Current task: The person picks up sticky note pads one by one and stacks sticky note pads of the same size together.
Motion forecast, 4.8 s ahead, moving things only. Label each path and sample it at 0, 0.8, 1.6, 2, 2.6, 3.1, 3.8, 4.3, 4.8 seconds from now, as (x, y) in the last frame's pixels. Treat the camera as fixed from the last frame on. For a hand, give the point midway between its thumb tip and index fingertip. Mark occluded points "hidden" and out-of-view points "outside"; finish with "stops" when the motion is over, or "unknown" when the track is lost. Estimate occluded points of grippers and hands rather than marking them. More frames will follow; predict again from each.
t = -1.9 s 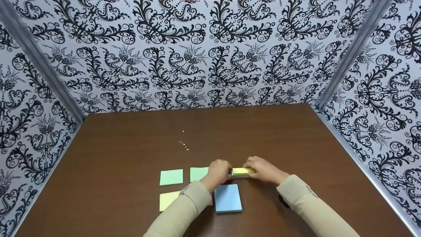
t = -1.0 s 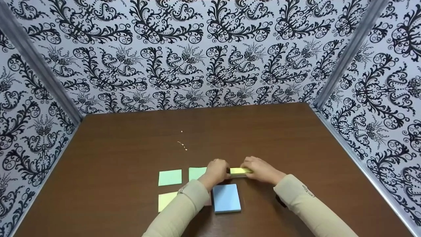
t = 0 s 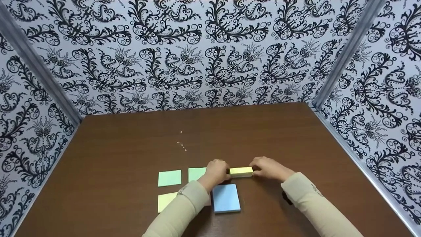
left hand: (230, 177) (230, 179) (229, 179) (228, 179) (227, 179) (198, 171) (177, 199) (171, 205) (169, 206)
right hand: (252, 174) (253, 172) (256, 177) (256, 177) (256, 177) (263, 176) (228, 183) (206, 198) (204, 201)

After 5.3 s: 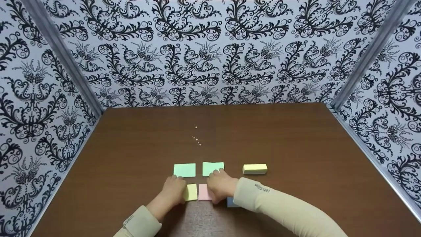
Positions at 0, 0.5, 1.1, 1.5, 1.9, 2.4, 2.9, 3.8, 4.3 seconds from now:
pink sticky note pad: (210, 192) (210, 172) (213, 168) (213, 169) (212, 168) (213, 169) stops
left hand: (184, 198) (183, 198) (183, 198) (184, 198) (198, 182) (202, 177) (202, 175) (181, 195) (182, 197)
right hand: (216, 196) (217, 178) (218, 172) stops

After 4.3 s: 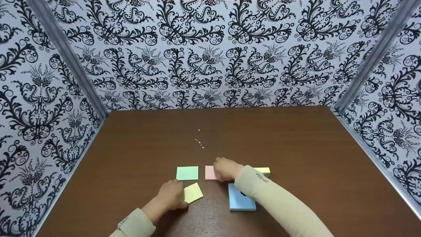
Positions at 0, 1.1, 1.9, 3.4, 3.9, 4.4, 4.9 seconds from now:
wide yellow sticky note pad: (190, 194) (191, 194) (201, 174) (209, 173) (214, 171) stops
left hand: (185, 200) (185, 200) (196, 181) (203, 177) (208, 174) stops
right hand: (220, 175) (220, 175) (220, 176) (221, 166) (225, 168) (224, 175) (226, 175)

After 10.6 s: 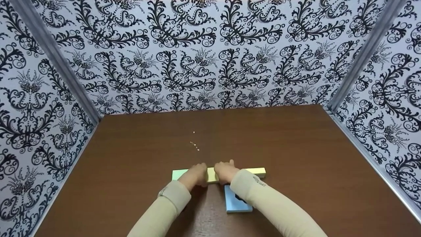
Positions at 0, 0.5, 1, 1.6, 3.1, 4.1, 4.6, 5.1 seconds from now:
green sticky note pad: (182, 175) (182, 175) (182, 175) (182, 175) (184, 179) (183, 180) (185, 182) (187, 183)
left hand: (205, 181) (205, 180) (205, 180) (203, 179) (182, 183) (182, 184) (185, 185) (187, 184)
right hand: (223, 181) (223, 180) (223, 179) (222, 174) (229, 170) stops

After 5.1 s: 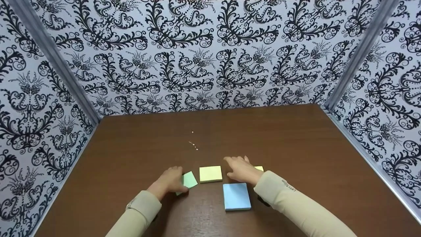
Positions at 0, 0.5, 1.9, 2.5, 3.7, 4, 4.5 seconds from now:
green sticky note pad: (185, 182) (188, 180) (212, 172) stops
left hand: (186, 183) (186, 182) (213, 173) (212, 175) (213, 175) (207, 175) (206, 175)
right hand: (227, 168) (227, 169) (226, 170) (225, 171) (223, 172) (219, 171) (218, 174)

